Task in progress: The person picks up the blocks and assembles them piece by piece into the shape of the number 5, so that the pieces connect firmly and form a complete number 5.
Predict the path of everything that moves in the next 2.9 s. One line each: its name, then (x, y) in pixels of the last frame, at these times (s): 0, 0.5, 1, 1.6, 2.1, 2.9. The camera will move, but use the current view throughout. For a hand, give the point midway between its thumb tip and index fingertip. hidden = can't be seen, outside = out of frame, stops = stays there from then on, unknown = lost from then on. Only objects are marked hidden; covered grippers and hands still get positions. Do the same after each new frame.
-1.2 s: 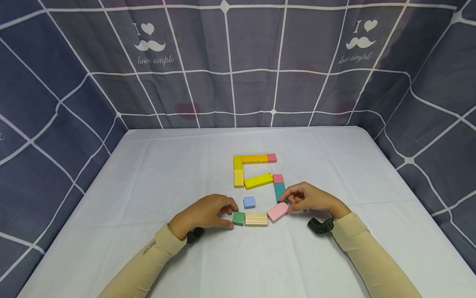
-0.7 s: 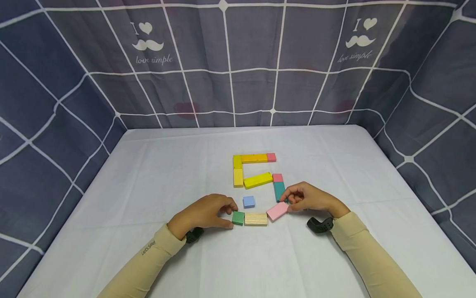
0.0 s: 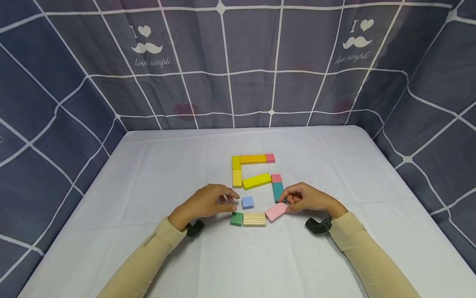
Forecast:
small light blue square block: (248, 202) (248, 203) (245, 203) (234, 201) (228, 204) (227, 209)
left hand: (235, 208) (243, 206) (240, 207) (228, 205) (222, 207) (222, 211)

